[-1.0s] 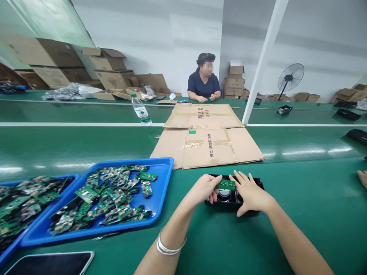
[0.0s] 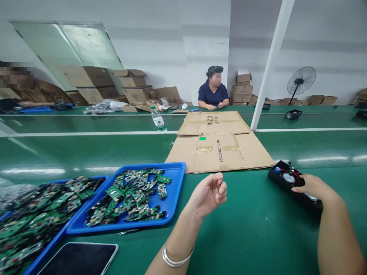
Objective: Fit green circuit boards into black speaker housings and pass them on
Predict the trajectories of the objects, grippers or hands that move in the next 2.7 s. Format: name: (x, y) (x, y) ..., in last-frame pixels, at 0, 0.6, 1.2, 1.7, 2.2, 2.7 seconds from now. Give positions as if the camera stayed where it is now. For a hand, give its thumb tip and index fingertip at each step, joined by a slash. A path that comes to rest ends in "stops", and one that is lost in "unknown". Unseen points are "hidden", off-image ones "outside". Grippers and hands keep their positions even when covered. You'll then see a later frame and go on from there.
black speaker housing: (294, 187) (304, 190) stops
green circuit board: (283, 168) (292, 167) stops
left hand: (223, 179)/(218, 185) (225, 179)/(220, 186) (230, 180)/(228, 186) (237, 192)/(235, 190) (239, 187)/(240, 195) (247, 200)/(240, 212)

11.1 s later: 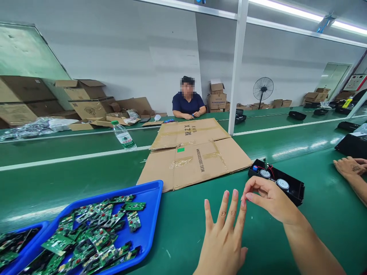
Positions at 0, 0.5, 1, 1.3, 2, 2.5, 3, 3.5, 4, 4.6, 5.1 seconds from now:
left hand: (251, 245)/(246, 201) (239, 258)/(228, 225) (238, 256)/(228, 222) (240, 268)/(236, 231) (235, 261)/(239, 237) (234, 260)/(238, 239) (234, 258)/(238, 240) (234, 258)/(238, 242) (233, 256)/(237, 244) (233, 255)/(236, 243) (232, 251)/(235, 241)
right hand: (245, 196)/(245, 196) (222, 224)/(220, 226) (224, 214)/(222, 216) (224, 216)/(218, 218) (225, 217)/(222, 217) stops

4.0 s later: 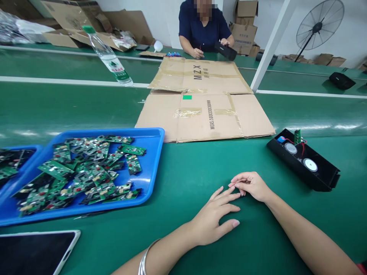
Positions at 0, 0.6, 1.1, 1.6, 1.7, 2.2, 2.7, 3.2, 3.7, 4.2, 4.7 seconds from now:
left hand: (238, 225)/(242, 213) (238, 224)/(241, 211) (237, 220)/(240, 209) (236, 216)/(239, 208) (236, 217)/(239, 208) (236, 219)/(240, 211) (238, 222)/(241, 211) (237, 219)/(237, 208) (236, 220)/(236, 209) (238, 224)/(238, 208) (232, 210)/(233, 200)

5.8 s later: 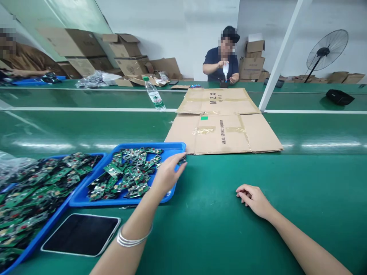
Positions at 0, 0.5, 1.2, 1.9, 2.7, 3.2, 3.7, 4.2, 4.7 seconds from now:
green circuit board: (182, 161) (221, 183) (220, 186) (220, 185) (218, 182) (216, 180) (209, 176) (206, 175) (204, 178)
left hand: (186, 164)/(186, 155) (223, 190)/(223, 177) (225, 191)/(225, 184) (225, 190)/(225, 183) (222, 184)/(223, 177) (210, 171)/(216, 168) (208, 171)/(210, 167) (204, 169)/(206, 166) (205, 170)/(206, 166)
right hand: (239, 194)/(236, 195) (240, 193)/(237, 195) (236, 226)/(231, 208) (240, 231)/(229, 214) (236, 207)/(231, 208) (235, 206)/(231, 207) (235, 206)/(230, 209) stops

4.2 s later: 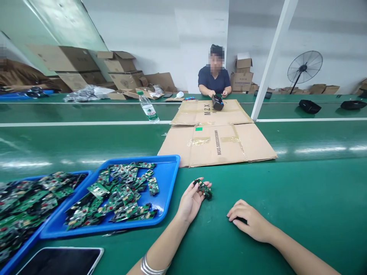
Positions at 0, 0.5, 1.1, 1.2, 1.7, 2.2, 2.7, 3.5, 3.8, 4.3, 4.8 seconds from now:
green circuit board: (203, 189) (200, 192) (194, 192) (194, 193) (192, 191) (192, 187) (196, 195) (195, 195) (195, 197) (197, 199) (195, 193)
black speaker housing: (217, 102) (217, 102) (226, 130) (226, 132) (230, 201) (225, 227) (233, 218) (236, 217) stops
left hand: (201, 183)/(202, 179) (201, 183)/(203, 179) (198, 182)/(198, 178) (197, 182)/(197, 178) (193, 180)/(192, 180) (192, 176)/(191, 179) (198, 180)/(204, 180) (196, 177)/(205, 181) (196, 178)/(204, 181) (197, 185)/(205, 187) (194, 179)/(203, 177)
right hand: (234, 221)/(230, 226) (234, 223)/(230, 227) (241, 143)/(236, 136) (240, 144)/(235, 140) (217, 218)/(211, 212) (249, 227)/(253, 225) (249, 223)/(244, 222) (218, 190)/(219, 189) (213, 202)/(207, 205) (205, 216)/(197, 221) (227, 206)/(227, 207)

